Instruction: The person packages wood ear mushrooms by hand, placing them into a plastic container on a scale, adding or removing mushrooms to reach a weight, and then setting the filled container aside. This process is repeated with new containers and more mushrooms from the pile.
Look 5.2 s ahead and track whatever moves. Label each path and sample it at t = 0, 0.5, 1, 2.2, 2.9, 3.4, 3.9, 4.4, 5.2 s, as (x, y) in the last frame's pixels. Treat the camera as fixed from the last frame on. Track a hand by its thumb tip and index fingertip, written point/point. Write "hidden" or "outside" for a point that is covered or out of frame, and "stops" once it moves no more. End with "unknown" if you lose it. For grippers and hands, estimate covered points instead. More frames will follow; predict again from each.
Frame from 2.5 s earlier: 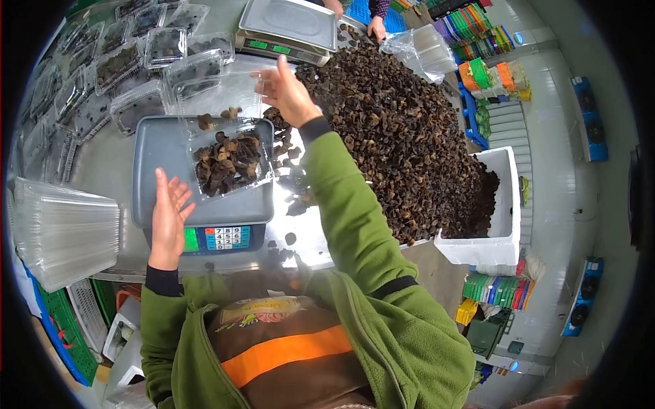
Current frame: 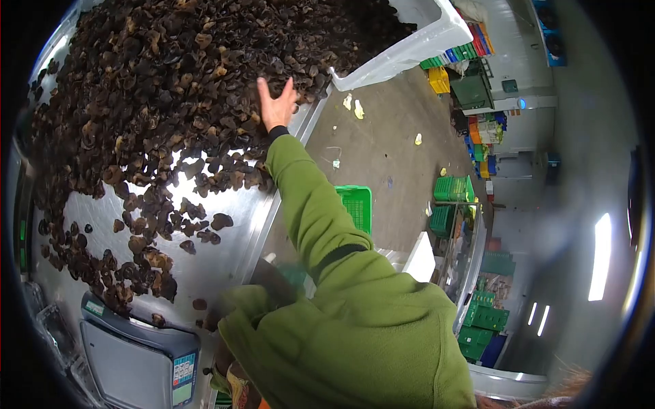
clear plastic clamshell container: hidden (108, 362) (127, 383) (120, 374) (120, 374) (120, 374) (120, 374) (120, 374) (126, 362)
handful of wood ear mushrooms: hidden (182, 148) (94, 295) (125, 372) stops

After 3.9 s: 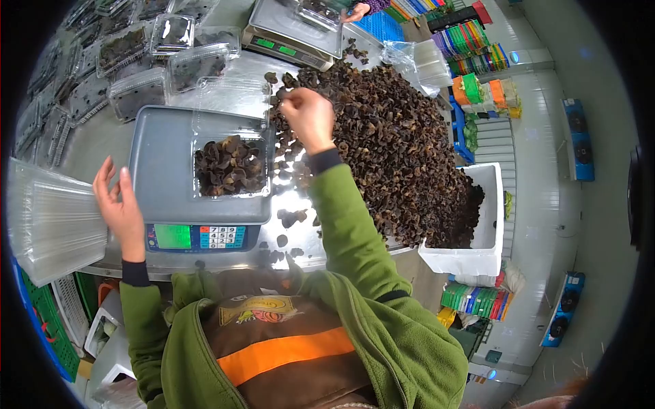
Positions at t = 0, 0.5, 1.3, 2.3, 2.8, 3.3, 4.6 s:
handful of wood ear mushrooms: hidden hidden hidden hidden hidden (322, 160) (217, 165)
left hand: (121, 171)/(110, 157) (135, 165)/(125, 150) (196, 196)/(194, 191) (32, 245)/(28, 244) (30, 237)/(27, 234) unknown
right hand: (286, 104)/(289, 97) (309, 120)/(324, 108) (273, 193)/(278, 175) (288, 226)/(328, 211) (316, 162)/(353, 144) (313, 163)/(326, 151) (244, 128)/(229, 116)

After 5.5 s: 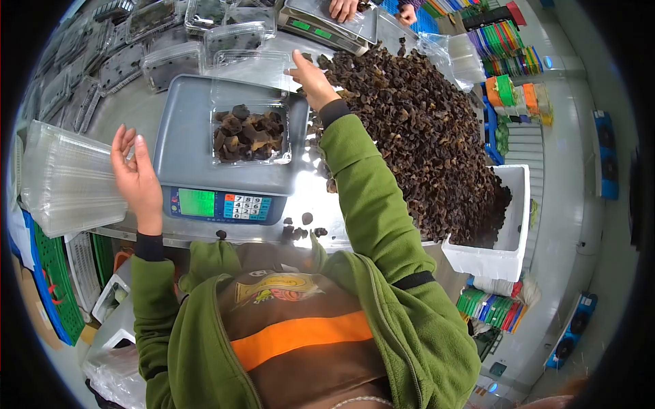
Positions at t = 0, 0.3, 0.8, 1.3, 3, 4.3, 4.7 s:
left hand: (137, 140)/(125, 126) (143, 140)/(135, 128) (154, 127)/(150, 115) (170, 126)/(167, 114) (40, 174)/(36, 170) unknown
right hand: (294, 52)/(295, 59) (329, 75)/(326, 72) (297, 230)/(310, 209) (314, 206)/(319, 201) (281, 129)/(278, 121) unknown

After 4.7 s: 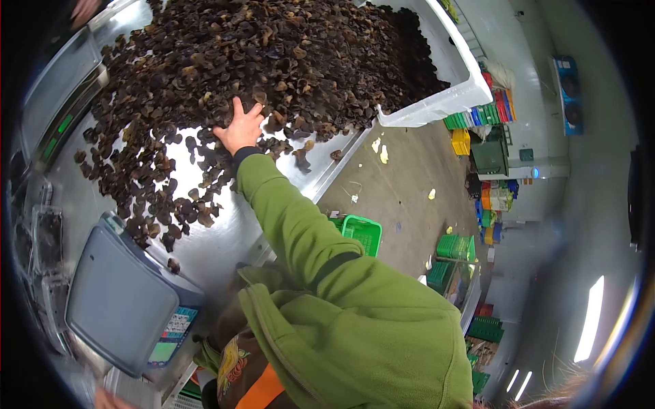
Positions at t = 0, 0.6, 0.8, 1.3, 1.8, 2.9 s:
clear plastic clamshell container: hidden (128, 317) (110, 318) (110, 308) (119, 319) (130, 323)
handful of wood ear mushrooms: (235, 118) (146, 207) (105, 294) (118, 310) (126, 324) (126, 320)
left hand: (107, 392)/(95, 385) (156, 328)/(94, 324) (151, 323)/(89, 344) (139, 311)/(87, 310) (99, 360)/(84, 369) (118, 346)/(105, 328)
right hand: (216, 132)/(238, 98) (138, 229)/(131, 201) (112, 313)/(95, 297) (113, 302)/(104, 309) (176, 206)/(159, 200) (150, 277)/(147, 260)

